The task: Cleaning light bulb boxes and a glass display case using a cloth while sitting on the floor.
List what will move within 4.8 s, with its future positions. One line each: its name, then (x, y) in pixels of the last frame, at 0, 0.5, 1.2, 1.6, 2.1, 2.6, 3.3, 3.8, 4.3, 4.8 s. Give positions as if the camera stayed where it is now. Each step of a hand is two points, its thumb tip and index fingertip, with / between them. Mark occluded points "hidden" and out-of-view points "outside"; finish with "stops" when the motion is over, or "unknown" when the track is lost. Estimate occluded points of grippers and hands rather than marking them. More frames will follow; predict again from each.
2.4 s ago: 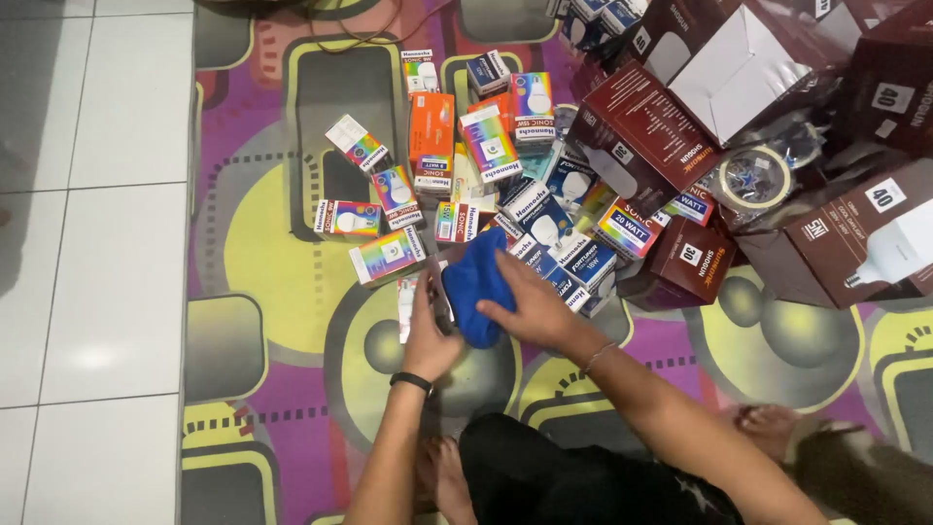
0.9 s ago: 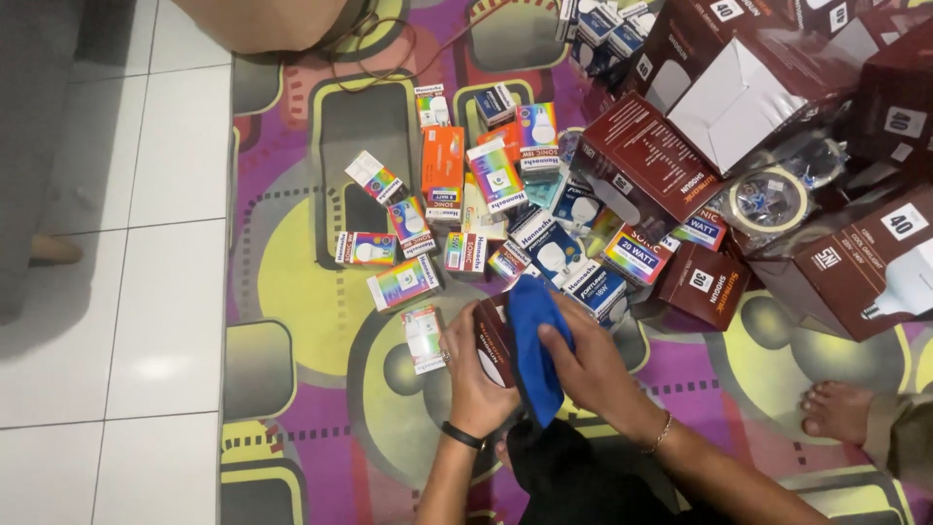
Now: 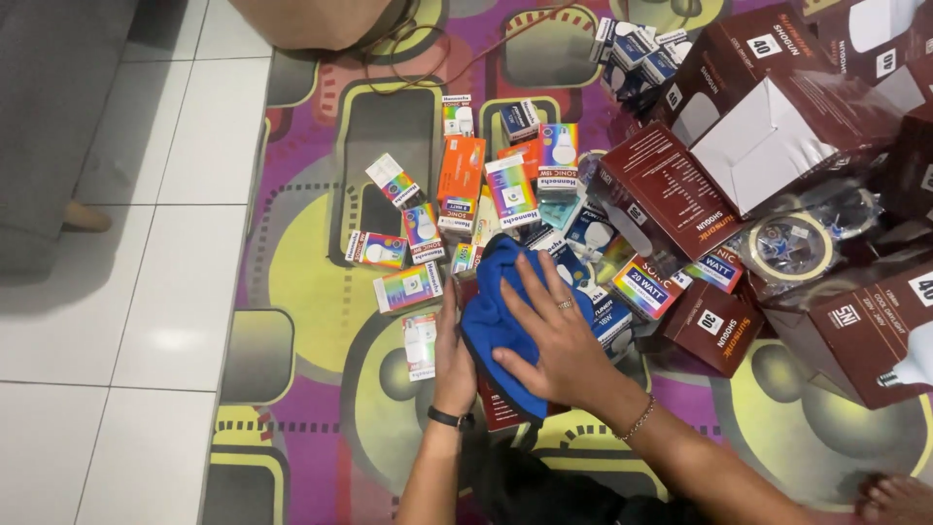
maroon Sunsonic light bulb box: (493, 350) (510, 328) (478, 349) (464, 338) (466, 353) (482, 373) (461, 344) (453, 361) (450, 385) (456, 370)
blue cleaning cloth: (513, 324) (538, 329) (506, 326) (505, 357) (503, 331) (536, 324) (518, 340) (509, 355) (506, 374) (498, 348)
left hand: (471, 317)/(445, 277) (478, 313)/(451, 268) (452, 332)/(419, 283) (432, 323)/(389, 285) (444, 335)/(414, 289) (452, 353)/(458, 322) (486, 345)/(409, 278) (444, 371)/(394, 295) (431, 392)/(391, 311) (488, 398)/(417, 307)
right hand: (492, 350)/(499, 283) (523, 356)/(509, 313) (493, 343)/(521, 263) (506, 370)/(501, 316) (498, 357)/(493, 341) (531, 367)/(525, 298) (503, 372)/(491, 309) (508, 383)/(491, 329) (505, 405)/(489, 364) (496, 376)/(482, 322)

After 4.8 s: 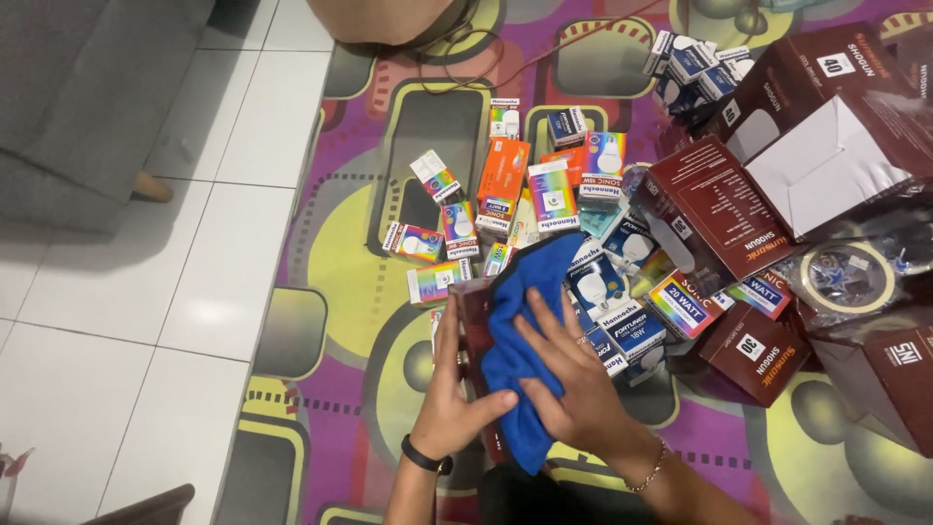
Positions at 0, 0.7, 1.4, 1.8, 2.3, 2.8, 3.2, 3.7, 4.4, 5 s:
maroon Sunsonic light bulb box: (484, 365) (518, 392) (512, 356) (515, 350) (509, 349) (509, 355) (514, 351) (510, 355) (501, 351) (496, 347)
blue cleaning cloth: (528, 347) (532, 319) (536, 311) (549, 317) (546, 316) (542, 326) (550, 339) (531, 328) (549, 335) (543, 337)
left hand: (513, 394)/(452, 299) (518, 385)/(457, 307) (541, 370)/(463, 280) (533, 376)/(486, 276) (560, 381)/(486, 280) (558, 383)/(481, 275) (558, 391)/(494, 286) (538, 371)/(463, 278) (509, 364)/(458, 282) (506, 344)/(453, 281)
right hand: (523, 375)/(516, 319) (522, 358)/(500, 315) (489, 340)/(494, 296) (547, 287)/(552, 280) (537, 310)/(532, 285) (530, 330)/(503, 294) (548, 316)/(527, 290) (535, 305)/(517, 271) (543, 376)/(551, 315) (540, 363)/(563, 260)

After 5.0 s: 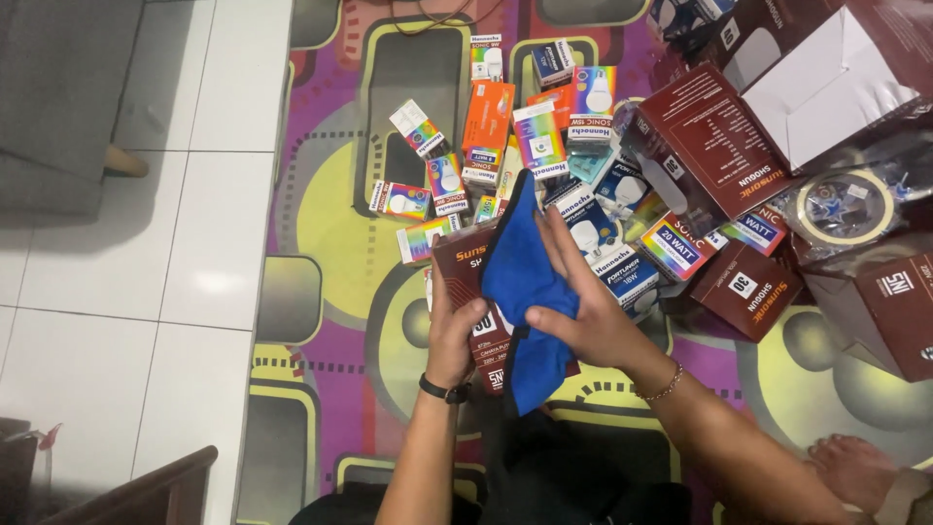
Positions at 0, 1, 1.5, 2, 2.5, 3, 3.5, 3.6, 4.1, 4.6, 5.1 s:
maroon Sunsonic light bulb box: (484, 303) (515, 296) (509, 272) (529, 283) (516, 295) (524, 290) (512, 281) (502, 272) (525, 274) (526, 270) (517, 251)
blue cleaning cloth: (528, 292) (584, 285) (592, 306) (586, 266) (602, 303) (591, 287) (584, 283) (580, 291) (600, 274) (594, 270) (589, 264)
left hand: (493, 300)/(438, 239) (498, 288)/(455, 212) (490, 258)/(460, 206) (532, 281)/(471, 204) (491, 280)/(475, 231) (510, 260)/(487, 220) (519, 282)/(488, 231) (501, 273)/(475, 226) (526, 272)/(484, 219) (559, 308)/(492, 224) (571, 299)/(475, 214)
right hand: (525, 317)/(546, 211) (580, 255)/(564, 253) (575, 307)/(591, 311) (567, 247)/(575, 228) (598, 290)/(581, 296) (571, 324)/(568, 244) (561, 296)/(546, 237) (557, 326)/(538, 269) (569, 301)/(566, 229) (567, 298)/(573, 225) (572, 312)/(557, 244)

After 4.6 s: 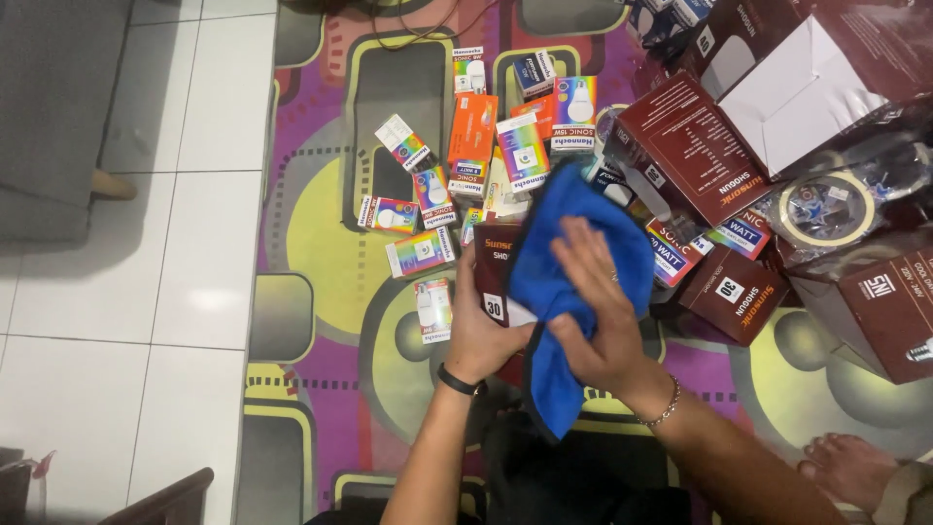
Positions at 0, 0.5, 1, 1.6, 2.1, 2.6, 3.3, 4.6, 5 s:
maroon Sunsonic light bulb box: (510, 284) (500, 265) (505, 259) (509, 279) (513, 270) (516, 284) (515, 286) (517, 313) (487, 294)
blue cleaning cloth: (574, 284) (569, 279) (566, 275) (557, 279) (559, 285) (562, 299) (560, 298) (571, 301) (555, 303)
left hand: (544, 322)/(476, 239) (555, 312)/(458, 230) (539, 301)/(438, 222) (546, 319)/(480, 226) (530, 332)/(494, 239) (530, 337)/(520, 271) (524, 341)/(508, 279) (493, 314)/(428, 242) (476, 296)/(406, 235)
right hand: (549, 314)/(552, 240) (554, 328)/(538, 260) (552, 296)/(560, 232) (535, 303)/(530, 249) (561, 261)/(546, 230) (562, 282)/(544, 228) (576, 254)/(544, 228) (556, 268)/(547, 241) (532, 307)/(523, 274)

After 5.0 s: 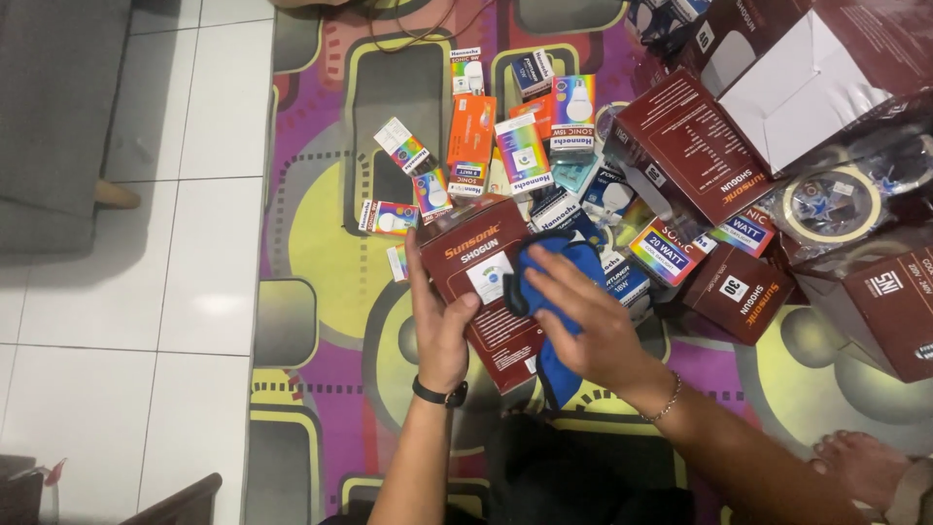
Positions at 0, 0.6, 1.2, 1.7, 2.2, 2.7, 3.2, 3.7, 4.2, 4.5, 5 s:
maroon Sunsonic light bulb box: (488, 295) (492, 295) (506, 269) (510, 266) (531, 263) (549, 243) (533, 234) (494, 271) (528, 274) (543, 294) (410, 326)
blue cleaning cloth: (557, 303) (547, 299) (572, 293) (580, 284) (601, 267) (621, 235) (606, 242) (542, 294) (559, 299) (589, 293) (452, 342)
left hand: (478, 298)/(407, 237) (477, 306)/(438, 244) (484, 282)/(435, 227) (508, 269)/(447, 215) (528, 278)/(460, 204) (535, 242)/(486, 172) (529, 241)/(475, 170) (489, 272)/(424, 201) (512, 267)/(465, 204) (534, 301)/(498, 224) (416, 353)/(321, 284)
right hand: (534, 307)/(524, 274) (503, 315)/(485, 282) (572, 268)/(555, 228) (573, 265)/(557, 223) (591, 209)/(577, 243) (624, 201)/(614, 223) (604, 225)/(594, 214) (553, 262)/(546, 221) (568, 280)/(560, 241) (616, 239)/(613, 195) (455, 294)/(440, 255)

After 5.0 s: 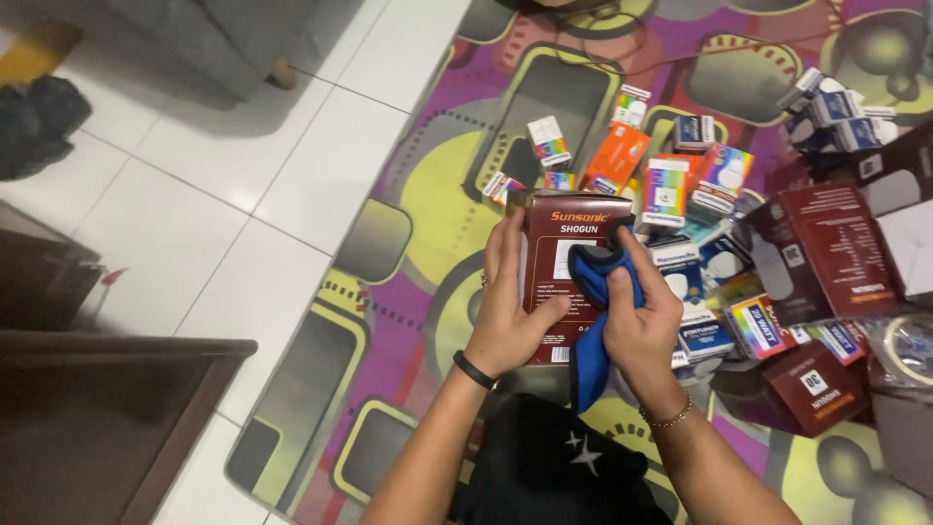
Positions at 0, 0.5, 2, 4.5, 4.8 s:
maroon Sunsonic light bulb box: (571, 277) (351, 337) outside hidden hidden
blue cleaning cloth: (598, 306) (404, 335) outside hidden hidden
left hand: (568, 301)/(519, 212) (361, 357)/(267, 312) outside unknown
right hand: (622, 268)/(624, 232) (393, 298)/(374, 262) outside unknown

